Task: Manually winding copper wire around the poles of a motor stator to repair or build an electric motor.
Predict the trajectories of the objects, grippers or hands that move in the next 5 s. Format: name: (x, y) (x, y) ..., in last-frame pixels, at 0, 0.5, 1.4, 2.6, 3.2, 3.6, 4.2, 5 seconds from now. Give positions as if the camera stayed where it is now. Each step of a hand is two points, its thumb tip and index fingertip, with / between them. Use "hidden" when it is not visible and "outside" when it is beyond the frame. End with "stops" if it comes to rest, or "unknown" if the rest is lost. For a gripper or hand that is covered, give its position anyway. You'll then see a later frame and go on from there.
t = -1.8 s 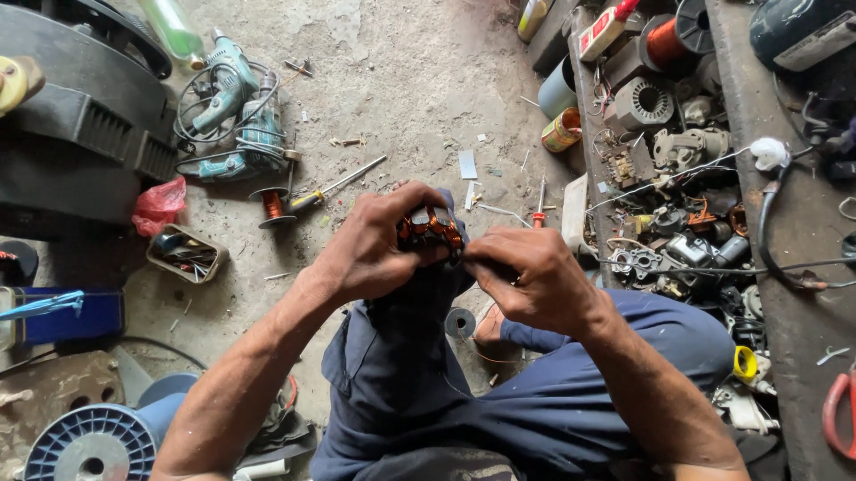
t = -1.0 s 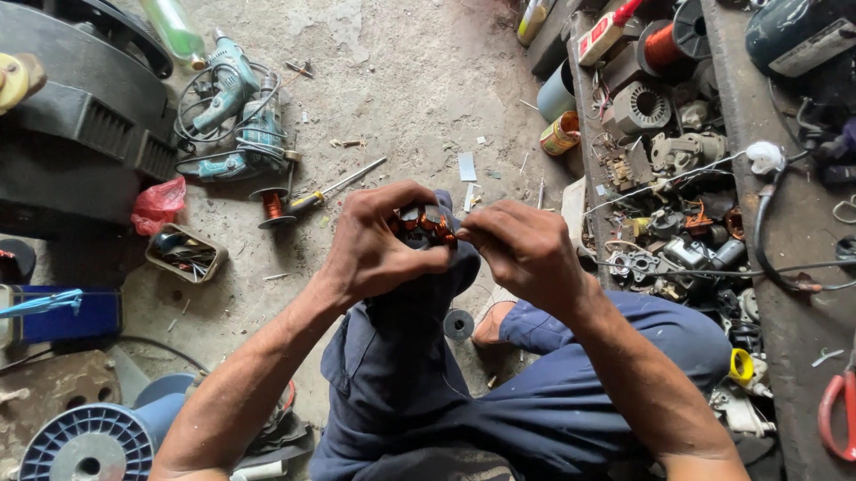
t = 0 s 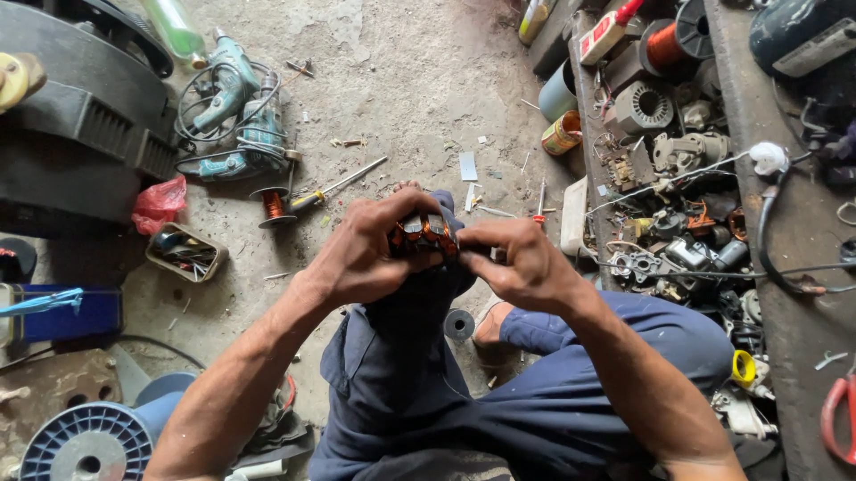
thin copper wire strand: (460, 249) (460, 262) (453, 225) (462, 261) (457, 232) (457, 235) (454, 228) (467, 264)
right hand: (467, 256)/(449, 253) (467, 266)/(457, 269) (454, 223)/(459, 230) (469, 263)/(460, 261) (457, 230)/(466, 239) (456, 235)/(466, 243) (458, 232)/(460, 233) (474, 267)/(465, 270)

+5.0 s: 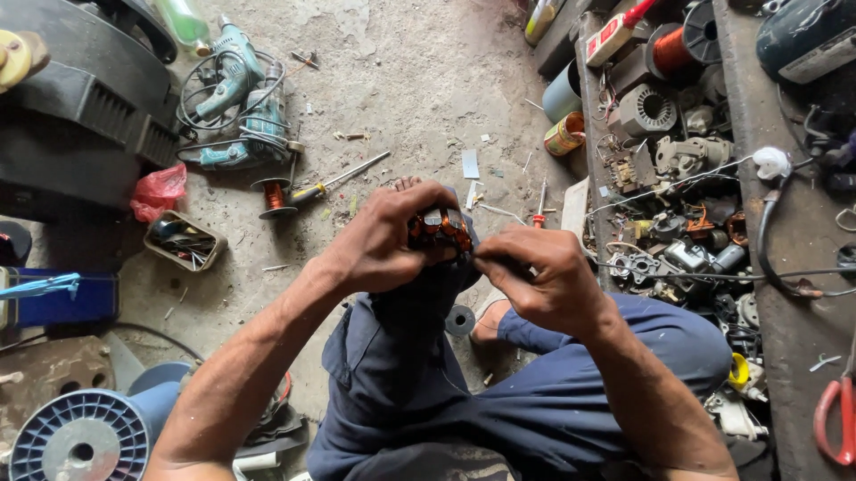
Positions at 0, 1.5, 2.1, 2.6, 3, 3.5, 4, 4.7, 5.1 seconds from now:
thin copper wire strand: (475, 255) (472, 244) (466, 238) (477, 256) (466, 227) (466, 245) (473, 247) (469, 223) (464, 225)
right hand: (481, 259)/(472, 261) (477, 243)/(477, 243) (471, 242)/(459, 243) (482, 256)/(470, 257) (468, 227)/(468, 231) (469, 251)/(457, 247) (476, 247)/(469, 246) (473, 226)/(473, 224) (466, 229)/(465, 226)

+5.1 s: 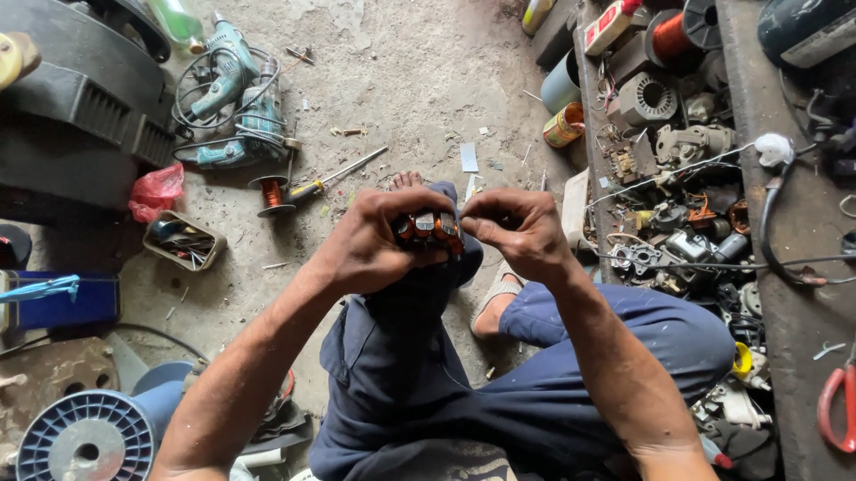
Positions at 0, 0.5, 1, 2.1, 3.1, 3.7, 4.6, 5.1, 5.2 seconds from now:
thin copper wire strand: (461, 219) (465, 245) (474, 234) (466, 240) (467, 213) (473, 261) (467, 216) (469, 243) (468, 237)
left hand: (444, 258)/(462, 211) (445, 252)/(450, 207) (450, 252)/(454, 209) (449, 246)/(453, 205) (450, 250)/(456, 205) (453, 242)/(456, 198) (450, 247)/(462, 204) (453, 248)/(457, 205) (457, 244)/(454, 199)
right hand: (464, 223)/(463, 220) (466, 249)/(456, 241) (477, 232)/(475, 232) (465, 249)/(456, 240) (469, 214)/(471, 213) (475, 269)/(468, 271) (468, 219)/(466, 217) (476, 253)/(464, 248) (477, 246)/(463, 239)

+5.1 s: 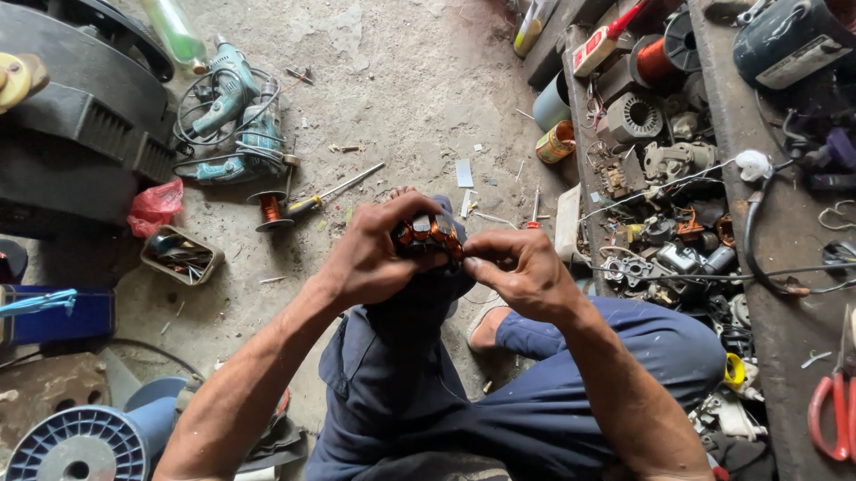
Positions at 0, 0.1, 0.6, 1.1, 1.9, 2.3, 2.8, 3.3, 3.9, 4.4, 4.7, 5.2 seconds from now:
motor stator with copper coils: (427, 238) (425, 232) (419, 221) (423, 226) (423, 234) (430, 234) (430, 236) (426, 238) (427, 235) (433, 236) stops
thin copper wire strand: (463, 255) (462, 249) (458, 251) (460, 237) (459, 233) (467, 260) (467, 252) (459, 230) (464, 240) (469, 262) (466, 252) (466, 253)
left hand: (448, 260)/(451, 218) (451, 255)/(447, 212) (441, 235)/(432, 194) (439, 247)/(442, 206) (439, 254)/(448, 214) (447, 250)/(450, 211) (447, 256)/(453, 221) (443, 259)/(451, 222) (443, 256)/(452, 217) (450, 251)/(446, 212) (453, 246)/(439, 211) (458, 250)/(444, 212)
right hand: (470, 265)/(458, 260) (471, 258)/(457, 251) (457, 260)/(449, 257) (466, 229)/(465, 230) (463, 241)/(455, 241) (472, 267)/(463, 272) (479, 243)/(471, 252) (456, 230)/(463, 234) (464, 247)/(459, 246) (475, 265)/(464, 271) (473, 256)/(469, 259) (472, 259)/(470, 259)

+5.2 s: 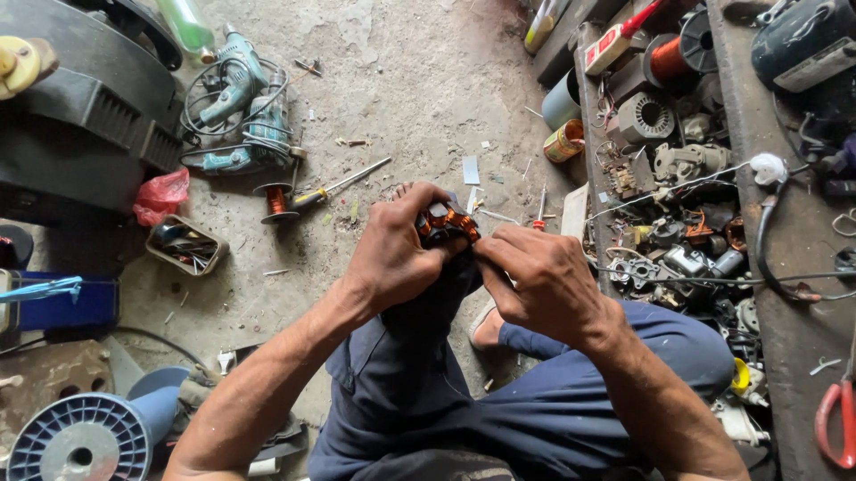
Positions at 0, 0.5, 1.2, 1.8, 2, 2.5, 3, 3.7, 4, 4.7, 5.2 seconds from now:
motor stator with copper coils: (445, 230) (440, 224) (430, 236) (428, 240) (426, 237) (428, 235) (407, 225) (389, 244) (388, 221) (398, 234) (415, 250)
thin copper wire strand: (475, 249) (478, 240) (466, 228) (464, 233) (464, 237) (467, 243) (451, 238) (429, 244) (428, 222) (431, 252) (450, 246)
left hand: (466, 245)/(453, 206) (456, 249)/(465, 208) (448, 263)/(460, 221) (448, 268)/(460, 226) (449, 259)/(451, 216) (453, 244)/(432, 207) (435, 232)/(405, 199) (405, 241)/(400, 218) (393, 206)/(387, 178) (427, 236)/(403, 213) (427, 258)/(423, 227)
right hand: (481, 254)/(479, 255) (487, 231)/(483, 236) (462, 232)/(469, 234) (462, 240)/(461, 240) (470, 243)/(459, 244) (470, 250)/(463, 250) (455, 251)/(448, 241) (448, 252)/(429, 245) (443, 232)/(422, 219) (441, 262)/(430, 259) (449, 245)/(444, 242)

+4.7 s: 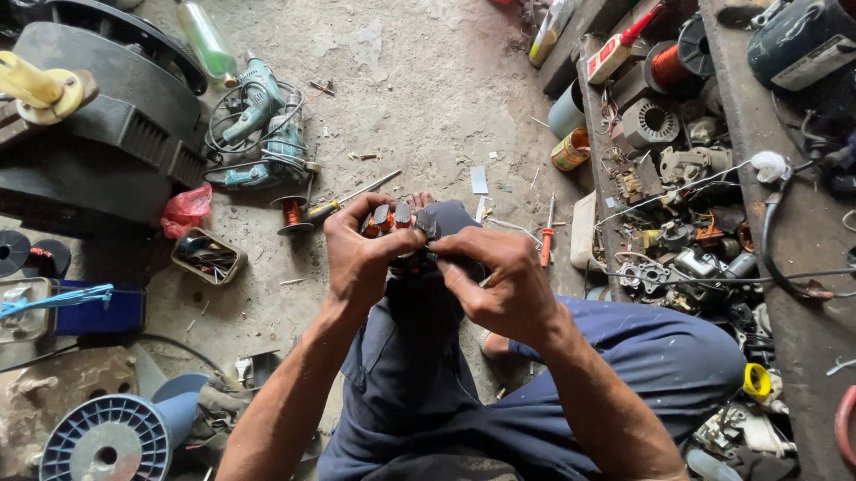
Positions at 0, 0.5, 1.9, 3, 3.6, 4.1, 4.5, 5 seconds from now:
motor stator with copper coils: (400, 234) (415, 248) (432, 278) (434, 236) (430, 243) (423, 262) (420, 263) (369, 248)
thin copper wire strand: (431, 249) (450, 244) (473, 260) (470, 242) (458, 249) (458, 252) (453, 261) (455, 275)
left hand: (428, 235)/(405, 214) (428, 254)/(423, 226) (459, 277)/(458, 255) (466, 266)/(463, 200) (460, 268)/(453, 221) (464, 264)/(444, 226) (443, 272)/(428, 226) (399, 249)/(371, 212)
right hand: (441, 258)/(430, 255) (449, 243)/(445, 240) (472, 254)/(468, 250) (472, 246)/(463, 241) (470, 258)/(456, 256) (464, 261)/(451, 255) (468, 286)/(456, 261) (511, 322)/(506, 322)

